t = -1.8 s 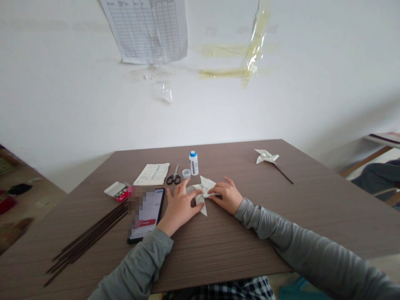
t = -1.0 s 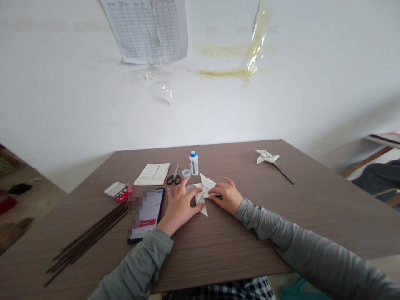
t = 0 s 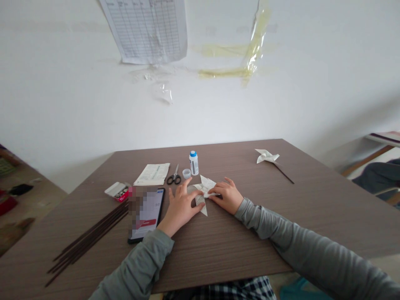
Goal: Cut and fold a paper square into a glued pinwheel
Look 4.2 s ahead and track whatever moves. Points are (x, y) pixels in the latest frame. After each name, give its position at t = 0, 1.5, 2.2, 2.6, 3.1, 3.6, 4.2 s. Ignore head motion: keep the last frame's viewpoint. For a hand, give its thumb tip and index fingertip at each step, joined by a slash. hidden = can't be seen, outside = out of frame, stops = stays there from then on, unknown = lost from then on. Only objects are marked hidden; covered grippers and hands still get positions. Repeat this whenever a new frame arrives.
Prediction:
left hand: (199, 204)/(202, 196) (198, 202)/(199, 189) (190, 197)/(193, 186) (190, 194)/(193, 185) (190, 195)/(196, 187) (197, 200)/(200, 189) (195, 203)/(200, 189)
right hand: (209, 196)/(206, 195) (209, 196)/(206, 195) (214, 192)/(206, 192) (211, 194)/(208, 195) (213, 194)/(210, 194) (212, 196)/(210, 197) (209, 179)/(202, 177)

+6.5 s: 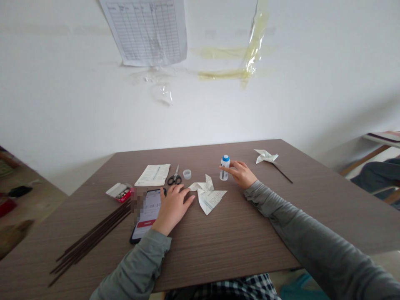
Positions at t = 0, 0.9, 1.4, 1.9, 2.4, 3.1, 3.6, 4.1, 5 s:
white glue bottle with blue top: (224, 167) (228, 168) (219, 175) (214, 177) (214, 178) (214, 178) (215, 177) (214, 178) (224, 172)
left hand: (190, 195)/(192, 192) (199, 200)/(195, 191) (200, 201)/(196, 191) stops
right hand: (232, 171)/(218, 169) (230, 169)/(225, 158) (211, 181)/(217, 183) (208, 184)/(216, 186) (207, 185)/(215, 187) (208, 185)/(215, 187) (208, 185)/(215, 187) (208, 186)/(214, 188) (213, 177)/(216, 177)

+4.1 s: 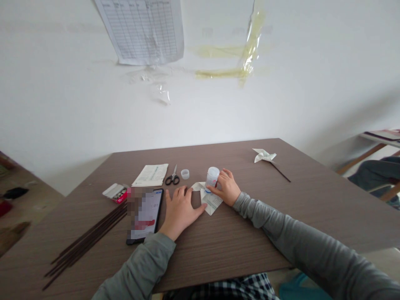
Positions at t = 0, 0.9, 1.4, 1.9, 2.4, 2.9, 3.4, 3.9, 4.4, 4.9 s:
white glue bottle with blue top: (212, 178) (221, 172) (217, 176) (221, 166) (219, 169) (219, 169) (211, 160) (195, 164) stops
left hand: (201, 203)/(194, 191) (200, 204)/(194, 191) (198, 203)/(193, 190) (196, 203)/(191, 190) (196, 204)/(191, 190) (196, 203)/(191, 191) (195, 202)/(190, 190) (192, 203)/(187, 190) (192, 203)/(188, 190) (193, 200)/(189, 191)
right hand: (205, 186)/(212, 188) (211, 177)/(214, 176) (218, 178)/(211, 166) (223, 173)/(216, 160) (221, 174)/(216, 174) (218, 175)/(221, 165) (209, 166)/(210, 160) (194, 170)/(195, 161) (196, 170)/(196, 160) (210, 191)/(205, 189)

